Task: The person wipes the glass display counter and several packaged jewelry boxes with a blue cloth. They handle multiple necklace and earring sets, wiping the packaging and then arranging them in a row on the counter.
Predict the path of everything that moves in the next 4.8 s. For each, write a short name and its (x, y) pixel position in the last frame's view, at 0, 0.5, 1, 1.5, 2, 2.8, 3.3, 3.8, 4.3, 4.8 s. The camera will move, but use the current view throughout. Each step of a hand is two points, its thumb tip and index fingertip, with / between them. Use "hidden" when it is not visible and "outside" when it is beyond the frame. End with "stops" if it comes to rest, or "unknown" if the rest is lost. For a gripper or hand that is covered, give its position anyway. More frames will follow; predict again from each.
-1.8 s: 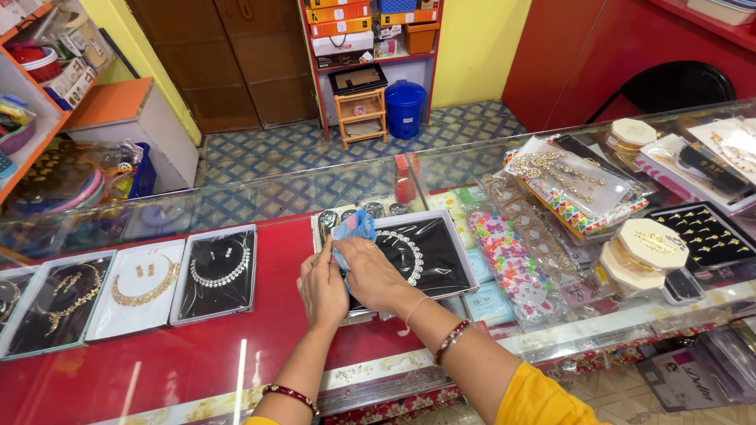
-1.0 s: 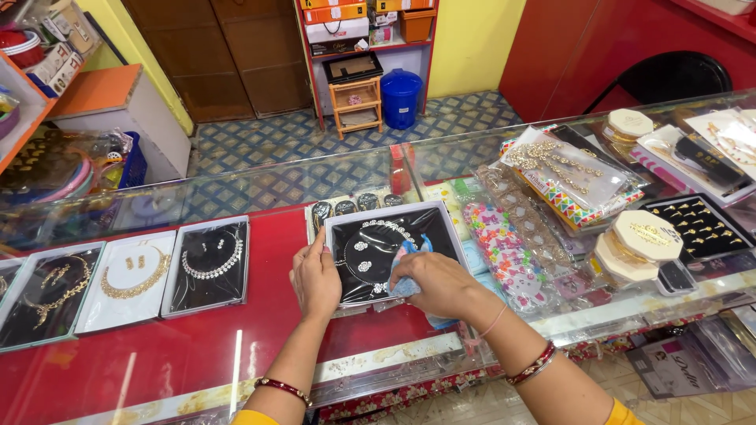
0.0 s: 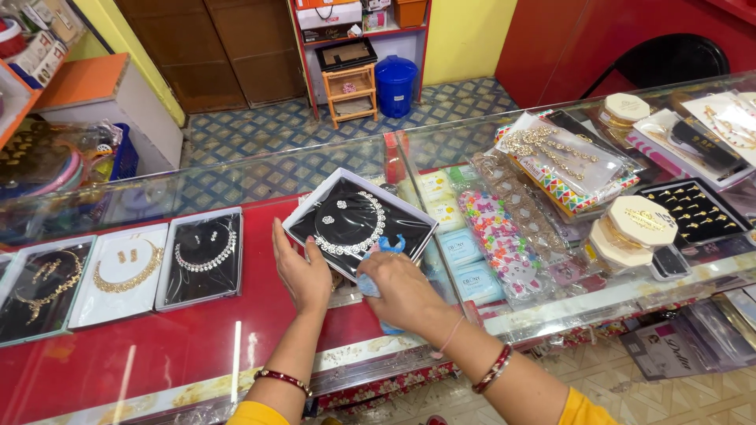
white box with silver necklace and earrings on black lining: (360, 228) (344, 208) (351, 207) (349, 202) (342, 202) (332, 202) (342, 213) (354, 214) (355, 217) (360, 222)
blue cloth with pink stars: (380, 272) (351, 256) (369, 254) (354, 249) (366, 238) (353, 221) (374, 186) (356, 181) (331, 198) (372, 212)
left hand: (313, 238)/(276, 217) (312, 235)/(286, 209) (308, 233)/(286, 210) (303, 241)/(295, 210) (301, 239)/(276, 209) (301, 243)/(270, 211) (312, 243)/(271, 214) (312, 247)/(298, 219) (314, 251)/(298, 221) (312, 252)/(305, 220)
right hand: (371, 293)/(362, 274) (335, 283)/(329, 256) (346, 268)/(348, 251) (343, 267)/(332, 244) (360, 268)/(346, 246) (365, 254)/(344, 244) (368, 191)/(361, 176) (340, 195)/(337, 170) (316, 215)/(315, 185) (355, 231)/(354, 196)

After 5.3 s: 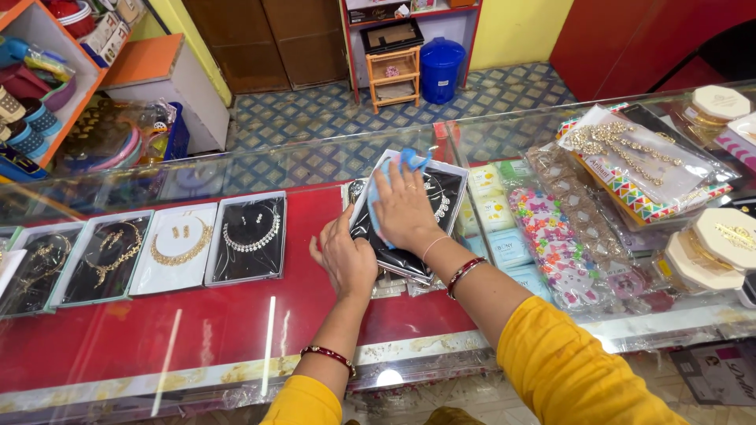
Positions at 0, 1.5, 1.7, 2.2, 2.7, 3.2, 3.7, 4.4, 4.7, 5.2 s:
white box with silver necklace and earrings on black lining: (408, 215) (412, 213) (412, 217) (412, 203) (414, 203) (421, 204) (418, 203) (404, 191) (353, 188) (341, 192)
blue cloth with pink stars: (392, 187) (412, 235) (423, 217) (414, 168) (372, 189) (391, 231) (403, 270) (418, 242) (366, 235) (344, 255)
left hand: (356, 243)/(351, 210) (352, 241)/(358, 216) (355, 241)/(356, 211) (360, 245)/(351, 202) (360, 231)/(346, 203) (364, 231)/(372, 208) (376, 228)/(360, 200) (367, 228)/(351, 212) (339, 230)/(317, 205) (292, 225)/(264, 194)
right hand: (375, 204)/(380, 170) (394, 268)/(398, 245) (402, 235)/(414, 201) (388, 180)/(410, 150) (361, 205)/(364, 177) (389, 255)/(380, 221) (409, 276)/(394, 258) (419, 246)/(413, 235) (371, 238)/(359, 225) (355, 257)/(343, 245)

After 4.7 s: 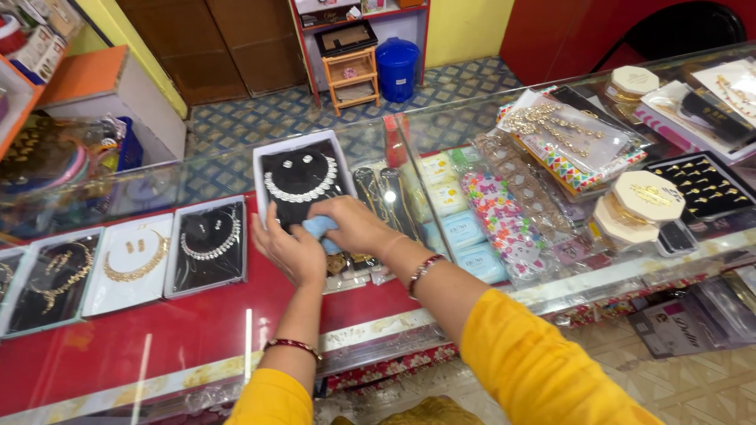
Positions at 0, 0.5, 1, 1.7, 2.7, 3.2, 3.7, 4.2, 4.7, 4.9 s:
white box with silver necklace and earrings on black lining: (304, 185) (294, 191) (294, 205) (271, 202) (272, 203) (270, 207) (272, 203) (272, 173) (286, 183) (274, 193)
blue cloth with pink stars: (320, 230) (299, 251) (308, 247) (314, 238) (305, 249) (324, 223) (336, 220) (300, 195) (251, 184) (283, 184)
left hand: (295, 229)/(271, 206) (249, 229)/(216, 201) (242, 234)/(211, 210) (216, 235)/(205, 203) (255, 229)/(228, 204) (249, 240)/(236, 207) (315, 244)/(298, 234) (275, 221)/(249, 221) (254, 221)/(254, 217) (266, 231)/(264, 222)
right hand: (325, 232)/(312, 221) (311, 252)/(297, 242) (321, 253)/(301, 240) (325, 242)/(308, 228) (318, 243)/(300, 241) (340, 230)/(317, 224) (335, 202)/(334, 191) (305, 183)/(299, 146) (229, 212)/(217, 193) (259, 186)/(249, 171)

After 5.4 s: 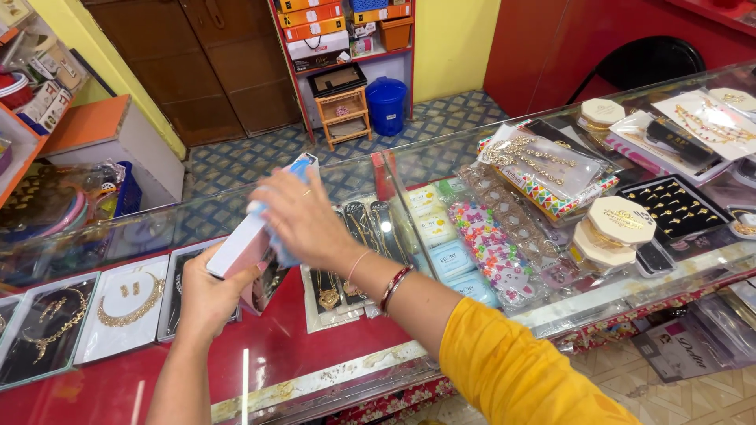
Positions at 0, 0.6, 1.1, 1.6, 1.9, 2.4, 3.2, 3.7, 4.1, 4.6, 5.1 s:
white box with silver necklace and earrings on black lining: (263, 230) (251, 227) (264, 216) (264, 242) (282, 225) (275, 197) (292, 221) (297, 223) (294, 232) (308, 227) (323, 224)
blue cloth with pink stars: (279, 213) (271, 205) (257, 220) (287, 228) (306, 183) (310, 190) (261, 210) (277, 213) (285, 217) (315, 202) (282, 231)
left hand: (260, 266)/(256, 253) (238, 253)/(233, 227) (222, 257)/(233, 233) (264, 224)/(264, 209) (279, 214)/(285, 192) (276, 216)/(274, 198) (267, 222)/(272, 201) (271, 226)/(278, 201) (275, 231)/(280, 200) (283, 242)/(287, 210) (297, 233)/(298, 204)
right hand: (266, 219)/(255, 196) (249, 200)/(243, 180) (250, 204)/(249, 182) (265, 185)/(282, 188) (313, 134)/(322, 132) (317, 144)/(318, 145) (235, 199)/(239, 181) (251, 199)/(257, 178) (268, 187)/(273, 172) (321, 150)/(320, 147) (251, 211)/(250, 192)

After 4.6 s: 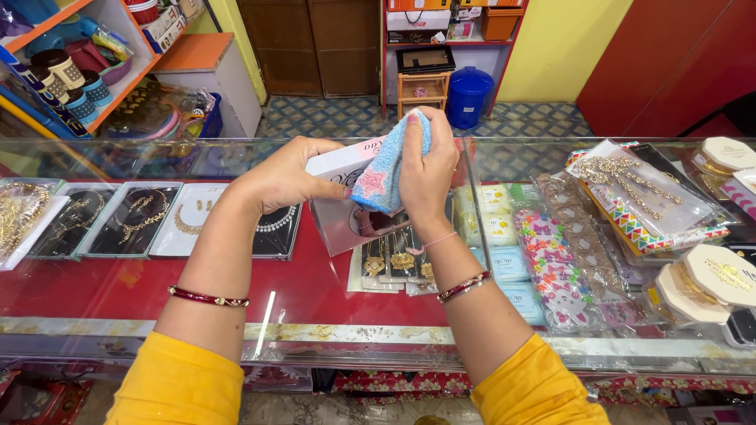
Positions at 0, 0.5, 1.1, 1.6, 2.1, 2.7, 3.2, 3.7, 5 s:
white box with silver necklace and earrings on black lining: (376, 191) (392, 191) (375, 196) (380, 199) (384, 195) (385, 188) (386, 209) (380, 209) (462, 208)
blue cloth with pink stars: (390, 168) (356, 185) (405, 180) (420, 178) (366, 209) (373, 229) (414, 181) (420, 213) (561, 220)
left hand: (348, 199)/(359, 170) (362, 194)/(370, 167) (353, 217)/(359, 189) (350, 224)/(360, 196) (357, 186)/(367, 177) (351, 162)/(369, 172) (357, 231)/(368, 207) (348, 235)/(356, 203) (449, 257)/(488, 235)
right hand: (411, 117)/(410, 115) (334, 158)/(336, 140) (400, 143)/(399, 136) (428, 146)/(432, 126) (368, 202)/(375, 160) (375, 215)/(387, 177) (428, 156)/(445, 128) (448, 185)/(442, 185) (519, 198)/(539, 182)

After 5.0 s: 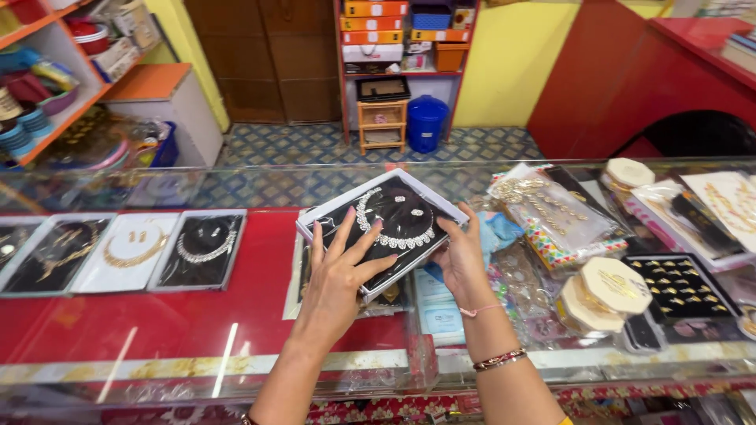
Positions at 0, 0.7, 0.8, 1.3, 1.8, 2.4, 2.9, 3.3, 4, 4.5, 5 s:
white box with silver necklace and earrings on black lining: (382, 230) (201, 343) (151, 374) outside outside (239, 299) (267, 251) (273, 239) stops
left hand: (363, 280)/(395, 256) (30, 415)/(98, 353) outside/(37, 399) outside outside (206, 329)/(195, 312) (233, 281)/(224, 263) (243, 277)/(232, 258) (255, 286)/(239, 267) stops
right hand: (439, 219)/(460, 203) (281, 287)/(285, 260) (236, 309)/(240, 280) outside outside/(132, 407) (257, 340)/(284, 297) (286, 276)/(305, 258) (273, 275)/(307, 250) (279, 274)/(310, 250) (298, 267)/(311, 248) (309, 273)/(314, 249)

